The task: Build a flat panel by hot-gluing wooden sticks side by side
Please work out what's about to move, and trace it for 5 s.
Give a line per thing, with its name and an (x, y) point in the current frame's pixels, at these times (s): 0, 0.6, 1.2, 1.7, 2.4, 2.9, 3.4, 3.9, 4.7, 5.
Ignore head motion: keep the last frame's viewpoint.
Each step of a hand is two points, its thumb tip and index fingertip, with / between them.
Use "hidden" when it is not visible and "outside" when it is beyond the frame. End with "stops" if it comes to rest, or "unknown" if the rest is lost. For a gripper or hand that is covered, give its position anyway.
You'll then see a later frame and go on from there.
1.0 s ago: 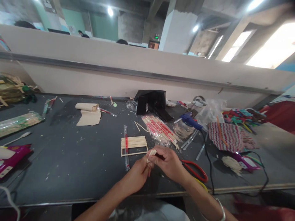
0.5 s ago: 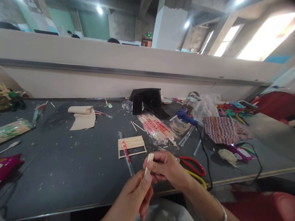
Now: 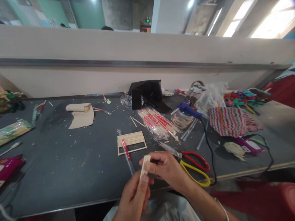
blue hot glue gun: (189, 110) (189, 110) (189, 110) (189, 110) (188, 109) (201, 120) (174, 124) (147, 141) (132, 145) (132, 145)
bundle of wooden sticks: (145, 168) (138, 166) (95, 158) (97, 125) (97, 127) (96, 127) (94, 127) (95, 128) (98, 128) (98, 128)
clear and red plastic wrapper: (126, 152) (126, 152) (126, 152) (150, 198) hidden hidden hidden hidden hidden hidden
single wooden stick: hidden (147, 172) (117, 150) (116, 124) (112, 124) (111, 123) (109, 123) (110, 123) (113, 125) (113, 125)
single wooden stick: hidden (145, 172) (116, 148) (115, 122) (112, 123) (110, 122) (108, 122) (109, 122) (112, 124) (112, 124)
left hand: (147, 175)/(151, 185) (142, 170)/(147, 182) (108, 161)/(107, 160) (107, 131)/(105, 134) (107, 131)/(105, 135) (105, 130)/(105, 135) (104, 130)/(104, 135) (104, 130)/(104, 135) (106, 131)/(105, 136) (106, 131)/(105, 136)
right hand: (143, 167)/(143, 169) (147, 161)/(144, 167) (136, 161)/(138, 158) (172, 201)/(174, 203) (187, 110)/(190, 101) (210, 130)/(203, 126) (182, 147)/(173, 132) (141, 145)/(141, 149) (129, 148)/(130, 154) (128, 147)/(129, 153)

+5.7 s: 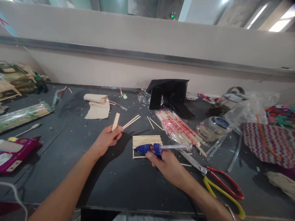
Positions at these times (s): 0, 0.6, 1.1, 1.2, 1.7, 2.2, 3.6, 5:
blue hot glue gun: (150, 149) (150, 149) (150, 150) (150, 150) (166, 150) (189, 156) (186, 155) (214, 142)
right hand: (147, 152)/(146, 157) (147, 152)/(145, 156) (147, 152)/(145, 155) (148, 153)/(145, 154) (164, 152)/(167, 166) (187, 158)/(191, 173) (183, 156)/(186, 170) (209, 145)/(215, 139)

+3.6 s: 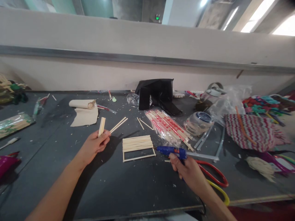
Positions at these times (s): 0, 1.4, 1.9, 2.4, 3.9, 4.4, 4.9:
blue hot glue gun: (173, 152) (199, 137) (219, 119) (206, 113) (211, 117) stops
bundle of wooden sticks: (102, 127) (101, 128) (106, 129) (106, 132) (106, 131) (110, 138) (115, 146)
single wooden stick: (119, 126) (122, 128) (123, 130) (126, 133) (135, 150) stops
single wooden stick: (118, 124) (121, 127) (123, 129) (125, 131) (116, 123) (112, 135) (117, 143)
left hand: (110, 132)/(109, 136) (111, 135)/(109, 137) (113, 135)/(111, 139) (114, 136)/(111, 142) (113, 133)/(107, 145) (118, 141)/(116, 148) (121, 151)/(118, 154)
right hand: (170, 154)/(175, 167) (194, 140)/(199, 134) (210, 122)/(215, 115) (202, 118)/(208, 109) (148, 147)/(149, 150) (149, 148)/(151, 152) (149, 149)/(150, 152)

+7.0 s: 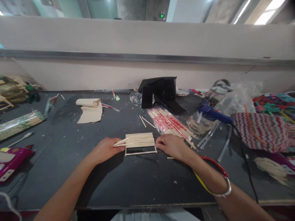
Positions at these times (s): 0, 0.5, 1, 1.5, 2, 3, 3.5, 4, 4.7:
bundle of wooden sticks: (120, 144) (119, 143) (119, 143) (119, 143) (120, 143) (120, 143) (118, 141) (118, 145) (118, 152)
single wooden stick: (124, 141) (123, 140) (123, 140) (123, 140) (124, 140) (124, 140) (122, 138) (126, 139) (135, 142)
right hand: (158, 144)/(157, 146) (161, 143)/(159, 147) (159, 144)/(158, 147) (160, 145)/(158, 148) (159, 146)/(160, 149) (159, 146)/(160, 149) (161, 141)/(160, 145) (160, 134)/(164, 141) (151, 146)/(143, 141)

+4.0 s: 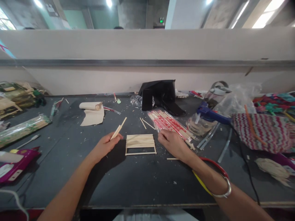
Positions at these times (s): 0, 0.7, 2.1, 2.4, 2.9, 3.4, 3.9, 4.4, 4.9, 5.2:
blue hot glue gun: (212, 115) (212, 115) (215, 107) (200, 120) (140, 144) stops
bundle of wooden sticks: (120, 146) (120, 152) (103, 128) stops
single wooden stick: (127, 141) (136, 143) (115, 122) (115, 121) (117, 122) (118, 122) (118, 122) (118, 122) (117, 122) (115, 122)
right hand: (160, 135)/(164, 142) (150, 146)/(143, 142) (222, 115)/(222, 105) (197, 127)/(193, 128) (144, 148)/(150, 159) (142, 148)/(141, 151) stops

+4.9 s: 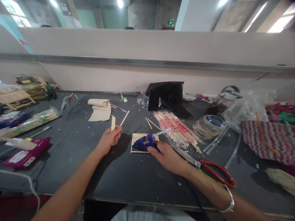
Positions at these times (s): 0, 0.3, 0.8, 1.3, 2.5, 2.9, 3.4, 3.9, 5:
blue hot glue gun: (146, 142) (146, 142) (179, 143) (181, 149) (180, 149) (180, 149) (210, 140) (221, 118) (224, 121)
bundle of wooden sticks: (113, 123) (113, 124) (113, 124) (111, 128) (110, 126) (110, 126) (103, 124) (111, 127) (121, 132)
single wooden stick: (124, 119) (122, 119) (121, 119) (123, 122) (123, 118) (124, 118) (120, 117) (130, 120) (143, 145)
left hand: (123, 127)/(120, 132) (123, 128)/(118, 132) (124, 129)/(120, 133) (126, 134)/(124, 135) (120, 128)/(123, 134) (119, 128)/(123, 134) (117, 126)/(120, 128) (123, 131)/(127, 130) (129, 138)/(128, 141)
right hand: (148, 147)/(149, 149) (150, 146)/(149, 149) (182, 149)/(183, 159) (183, 154)/(181, 159) (183, 154)/(181, 159) (183, 154)/(187, 164) (207, 148)/(205, 144) (219, 121)/(223, 114) (153, 145)/(154, 148)

